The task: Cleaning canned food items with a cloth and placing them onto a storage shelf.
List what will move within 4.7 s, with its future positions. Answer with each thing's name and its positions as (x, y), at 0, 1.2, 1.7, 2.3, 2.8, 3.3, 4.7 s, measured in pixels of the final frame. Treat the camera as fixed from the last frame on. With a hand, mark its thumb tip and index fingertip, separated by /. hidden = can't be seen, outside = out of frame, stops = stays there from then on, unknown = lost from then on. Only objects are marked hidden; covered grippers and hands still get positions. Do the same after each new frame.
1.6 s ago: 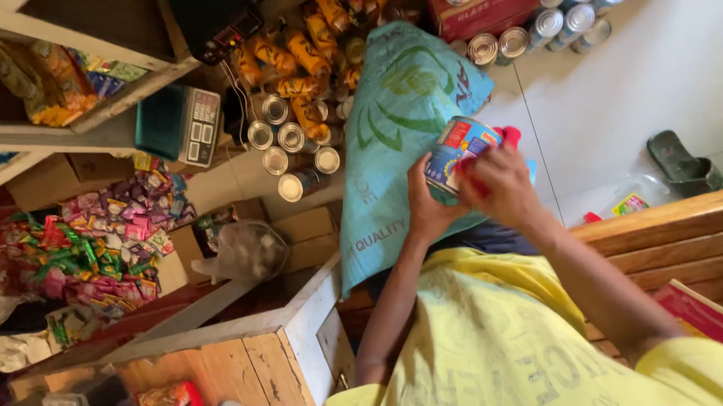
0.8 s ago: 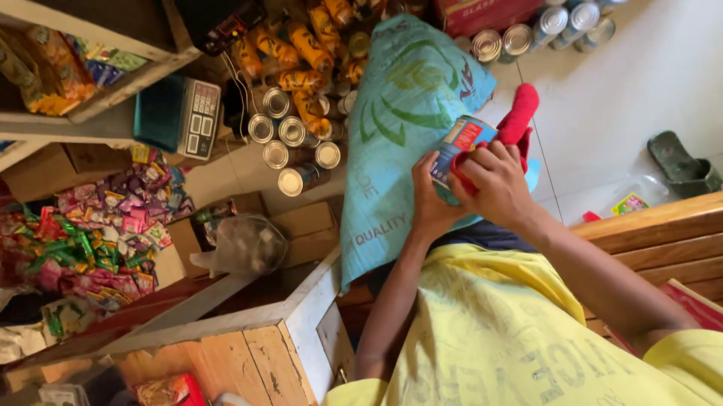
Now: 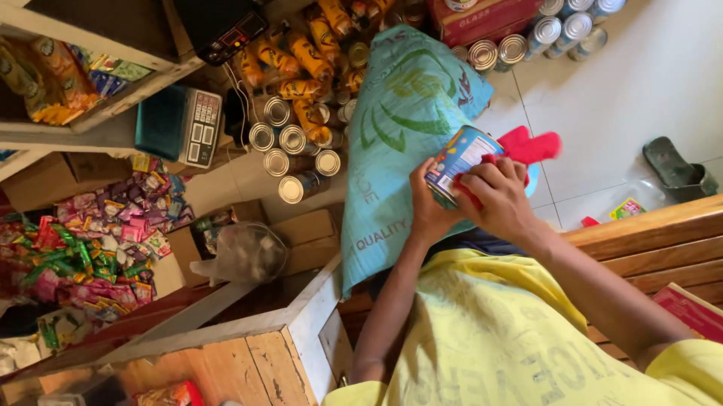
red cloth: (517, 153) (504, 164) (530, 119) (541, 129) (517, 126) (513, 133) (490, 122)
right hand: (456, 194)/(460, 182) (468, 192)/(473, 179) (481, 161)/(485, 149) (477, 170)/(480, 161) (462, 166)/(467, 158) (453, 171)/(458, 164) (479, 126)/(489, 112)

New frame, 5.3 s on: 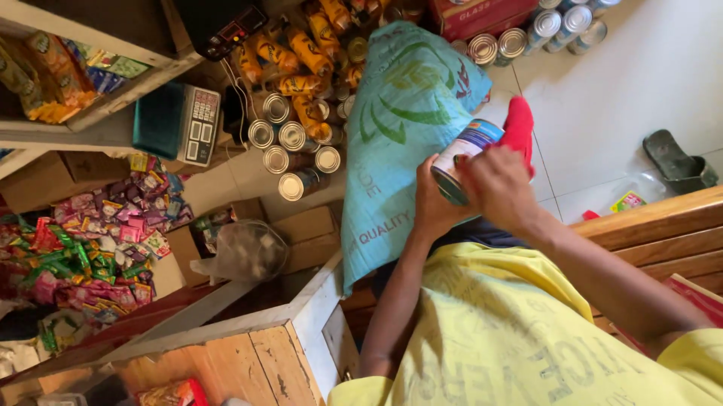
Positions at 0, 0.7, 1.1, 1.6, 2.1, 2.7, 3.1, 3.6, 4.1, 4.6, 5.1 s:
blue Today's fruit can: (464, 159) (484, 168) (471, 157) (470, 167) (477, 169) (451, 173) (442, 154) (411, 153) (271, 118) outside outside
red cloth: (515, 138) (519, 153) (510, 134) (509, 128) (516, 147) (534, 155) (494, 191) (461, 206) (362, 152) outside outside
left hand: (482, 201)/(433, 155) (489, 204)/(453, 153) (481, 196)/(431, 140) (478, 197)/(443, 153) (479, 203)/(450, 156) (463, 187)/(439, 147) (419, 165)/(437, 142) (433, 182)/(408, 150) (313, 143)/(238, 116) outside outside
right hand: (464, 176)/(466, 167) (499, 122)/(508, 113) (497, 127)/(513, 120) (484, 141)/(495, 138) (494, 120)/(499, 121) (537, 134)/(532, 129) (478, 184)/(470, 168) (433, 195)/(450, 143) (343, 164)/(349, 95) outside outside

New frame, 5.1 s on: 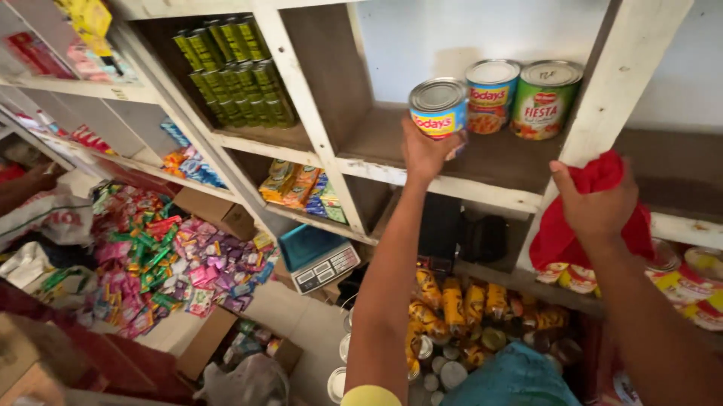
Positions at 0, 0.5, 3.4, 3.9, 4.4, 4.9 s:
blue Today's fruit can: (340, 385) (340, 385) (339, 377) outside outside outside
red cloth: (582, 220) (588, 217) hidden hidden hidden outside
left hand: (465, 132)/(421, 111) (461, 122)/(417, 99) (372, 357)/(344, 353) outside outside outside
right hand: (558, 174)/(616, 161) (557, 174)/(603, 168) unknown

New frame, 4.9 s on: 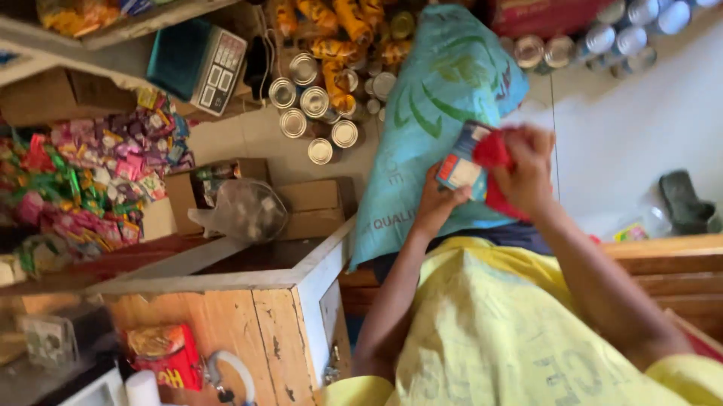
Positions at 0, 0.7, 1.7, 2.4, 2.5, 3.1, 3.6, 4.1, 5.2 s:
blue Today's fruit can: (468, 161) (471, 161) (470, 175) (477, 177) (480, 182) (483, 185) (486, 169) (482, 174) (484, 176)
red cloth: (498, 167) (513, 152) (510, 152) (515, 175) (505, 152) (511, 143) (507, 160) (518, 147) (536, 142)
left hand: (468, 190)/(449, 161) (464, 185)/(450, 164) (476, 207)/(442, 162) (489, 217)/(450, 167) (485, 217)/(451, 168) (488, 217)/(450, 168) (488, 201)/(457, 158) (487, 202)/(460, 161) (490, 210)/(460, 161)
right hand: (489, 167)/(498, 148) (495, 147)/(513, 130) (492, 147)/(514, 142) (470, 189)/(487, 174) (492, 164)/(508, 153) (493, 152)/(511, 137) (477, 168)/(485, 151) (480, 170)/(492, 155) (474, 178)/(487, 168)

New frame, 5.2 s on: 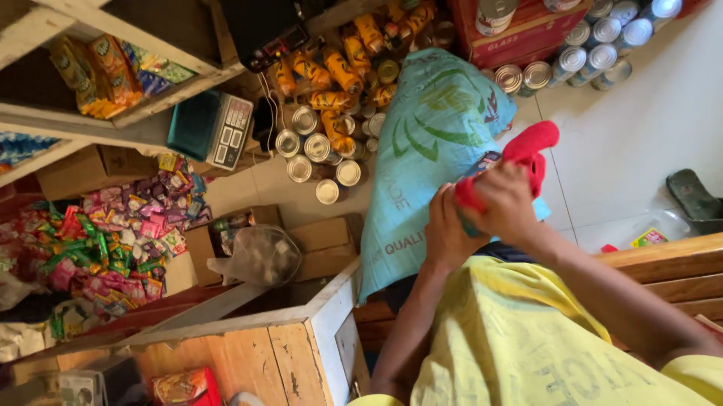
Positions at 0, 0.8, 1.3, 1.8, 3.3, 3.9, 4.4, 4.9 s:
blue Today's fruit can: (477, 196) (474, 181) (476, 195) (480, 199) (482, 195) (475, 195) (484, 194) (476, 197)
red cloth: (520, 160) (508, 174) (515, 166) (506, 166) (510, 155) (506, 173) (514, 156) (500, 156)
right hand: (466, 199)/(477, 189) (461, 212)/(468, 197) (473, 192)/(483, 176) (492, 175)/(505, 160) (495, 168)/(503, 150) (488, 184)/(498, 162) (498, 168)/(510, 152) (485, 169)/(498, 148)

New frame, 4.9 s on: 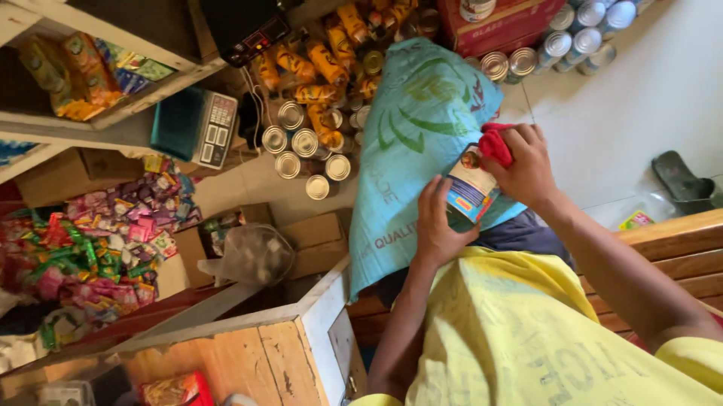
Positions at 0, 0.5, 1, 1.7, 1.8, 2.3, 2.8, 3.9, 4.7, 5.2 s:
red cloth: (495, 145) (502, 159) (510, 154) (505, 159) (490, 155) (498, 157) (505, 159) (497, 146) (506, 154) (497, 153)
left hand: (479, 222)/(445, 177) (488, 217)/(452, 170) (481, 219)/(449, 172) (482, 214)/(453, 171) (483, 216)/(452, 171) (487, 221)/(452, 174) (486, 219)/(445, 172) (481, 212)/(435, 173) (481, 211)/(448, 167) (475, 203)/(437, 168)
right hand: (480, 159)/(493, 138) (464, 195)/(472, 176) (461, 193)/(468, 176) (459, 195)/(469, 175) (478, 170)/(487, 151) (471, 185)/(474, 164) (471, 189)/(476, 169) (483, 157)/(493, 142) (460, 175)/(470, 154) (461, 169)/(469, 142)

